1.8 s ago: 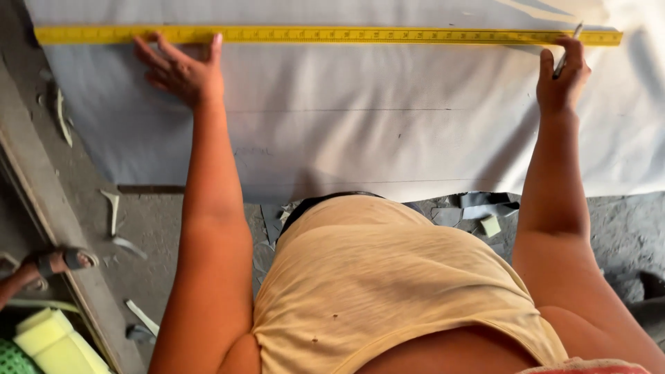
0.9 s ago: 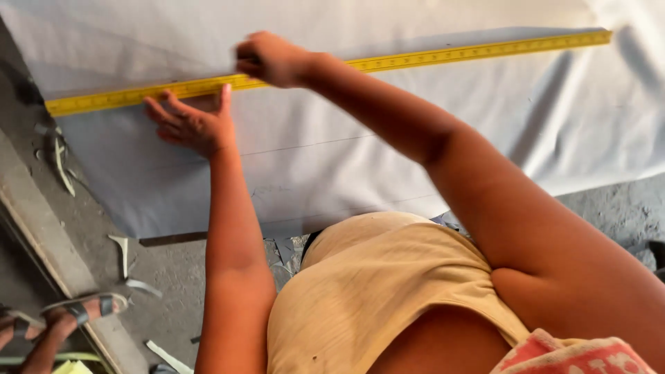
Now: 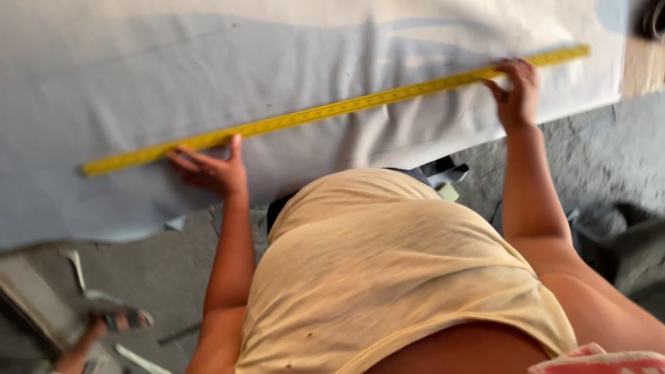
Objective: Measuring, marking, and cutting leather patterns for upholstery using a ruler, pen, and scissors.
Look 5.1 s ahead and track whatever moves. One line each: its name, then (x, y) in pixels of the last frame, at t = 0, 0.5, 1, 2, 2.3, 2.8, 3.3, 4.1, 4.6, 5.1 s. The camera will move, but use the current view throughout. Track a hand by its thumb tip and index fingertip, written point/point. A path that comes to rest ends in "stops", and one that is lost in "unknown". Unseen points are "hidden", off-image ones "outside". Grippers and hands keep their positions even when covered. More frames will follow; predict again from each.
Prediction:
long yellow ruler: (338, 108) (384, 86) (374, 85) (370, 65) (394, 36) (389, 2) (368, 4) (298, 25) (324, 17) (295, 85)
pen with black cap: (444, 40) (578, 38) (405, 40) (595, 20) outside outside outside hidden hidden (435, 29)
left hand: (236, 133)/(174, 147) (276, 111)/(216, 127) (278, 109)/(217, 123) (257, 90)/(198, 100) (249, 44)/(188, 51) (240, 35)/(176, 48) (251, 33)/(186, 45) (264, 31)/(192, 44) (259, 30)/(194, 45) (217, 113)/(177, 114)
right hand: (481, 76)/(495, 65) (549, 52)/(561, 40) (402, 36)/(399, 39) (580, 20)/(578, 15) (520, 29)/outside outside outside outside unknown

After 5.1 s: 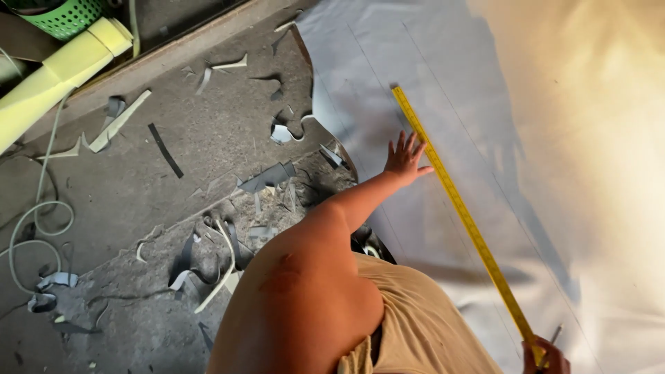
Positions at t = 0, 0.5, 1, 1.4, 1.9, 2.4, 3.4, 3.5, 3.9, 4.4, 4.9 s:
long yellow ruler: (470, 225) (425, 146) (426, 178) (432, 161) (444, 153) (440, 143) (442, 138) (441, 133) (461, 129) (460, 127) (457, 122)
pen with black cap: (552, 341) (479, 241) (458, 228) (455, 199) (465, 182) (493, 215) (472, 171) (432, 136) (441, 108) (430, 96) (441, 99)
left hand: (434, 168)/(425, 141) (380, 94)/(376, 66) (372, 99)/(369, 69) (391, 70)/(381, 46) (396, 59)/(383, 38) (402, 66)/(393, 30) (405, 62)/(397, 28) (404, 58)/(398, 32) (401, 61)/(404, 39) stops
right hand: (525, 340)/(539, 338) (460, 235)/(475, 228) (448, 225)/(451, 221) (445, 202)/(447, 190) (456, 186)/(456, 173) (491, 202)/(503, 204) (457, 155)/(460, 152) (416, 120)/(417, 121) (431, 100)/(432, 94) (418, 96)/(415, 93) (430, 96)/(428, 95)

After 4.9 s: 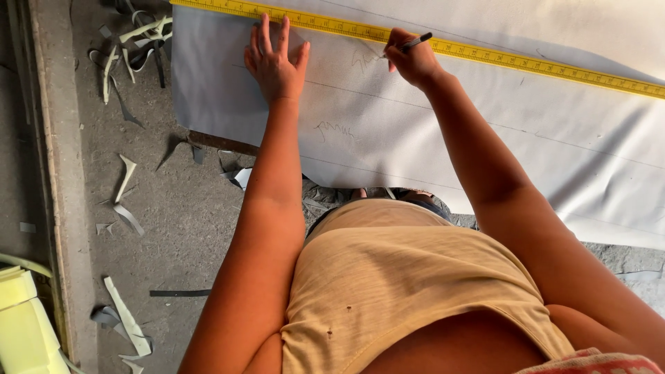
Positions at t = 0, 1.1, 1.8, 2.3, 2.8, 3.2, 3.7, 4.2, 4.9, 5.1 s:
long yellow ruler: (442, 47) (448, 45) (517, 107) (647, 168) (627, 164) (621, 163) (649, 177) (640, 193) outside outside
pen with black cap: (407, 46) (467, 47) (542, 131) outside outside outside outside outside outside outside
left hand: (306, 42)/(286, 17) (305, 39)/(287, 15) (306, 25)/(293, 5) (529, 154)/(536, 136) (556, 159)/(556, 137) (553, 158)/(555, 137) (557, 173)/(564, 156) (515, 162)/(508, 147) (515, 146)/(497, 133) (514, 145)/(499, 134)
right hand: (390, 54)/(388, 55) (450, 47)/(444, 42) (531, 120)/(532, 112) outside outside outside (658, 185)/outside outside outside outside

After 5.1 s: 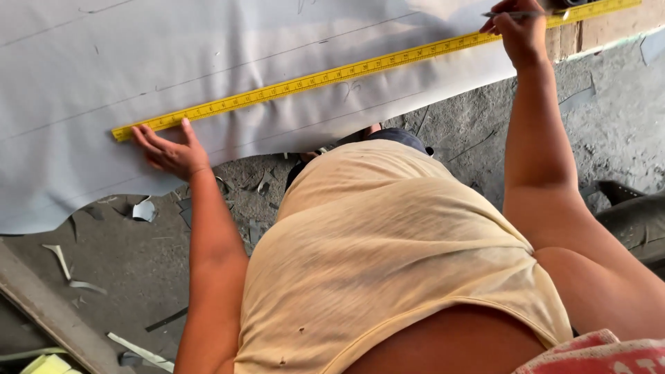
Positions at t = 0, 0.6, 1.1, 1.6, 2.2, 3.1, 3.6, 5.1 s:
long yellow ruler: (379, 63) (394, 62) (387, 63) (367, 63) (361, 54) (342, 58) (337, 60) (344, 34)
pen with black cap: (515, 14) (492, 17) (444, 59) (378, 85) (406, 79) (286, 114) (305, 101) (428, 41)
left hand: (182, 117)/(139, 124) (185, 117)/(142, 124) (186, 117)/(141, 126) (185, 115)/(138, 123) (179, 92)/(129, 99) (180, 91)/(129, 97) (181, 90)/(132, 97) (241, 45)/(231, 23)
right hand: (498, 22)/(492, 12) (469, 28)/(466, 30) (409, 73)/(411, 63) (359, 88)/(358, 90) (390, 78)/(387, 80) (279, 120)/(275, 122) (297, 108)/(292, 112) (409, 44)/(410, 35)

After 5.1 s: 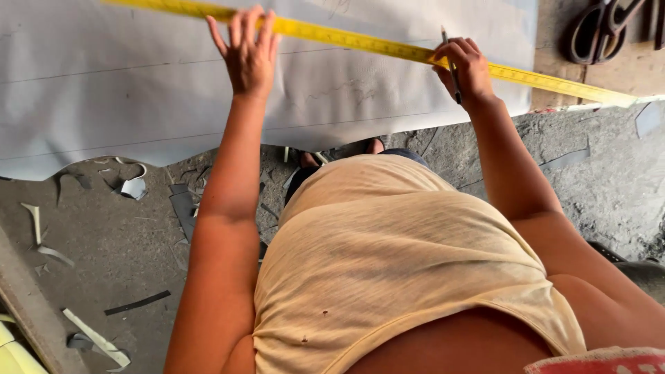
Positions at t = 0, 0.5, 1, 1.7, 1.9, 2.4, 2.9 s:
long yellow ruler: (374, 45) outside outside (416, 11) (392, 11) (403, 11) (416, 8)
pen with black cap: (451, 65) (513, 7) outside (449, 15) (451, 13) outside outside
left hand: (274, 36)/(271, 12) (364, 136)/(382, 101) (369, 135)/(378, 105) (230, 44)/(194, 41) (221, 27)/(177, 24) (228, 29)/(178, 15) (223, 26)/(173, 13)

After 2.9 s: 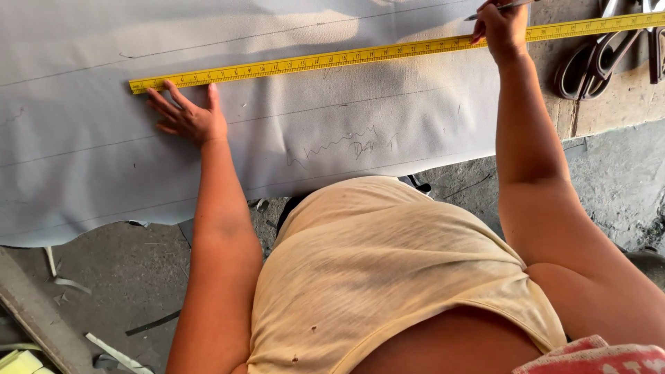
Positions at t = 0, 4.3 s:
large dark-handled scissors: (597, 54) (314, 256)
left hand: (212, 83)/(161, 79) (174, 209)/(184, 205)
right hand: (484, 15)/(479, 18) (288, 265)/(292, 246)

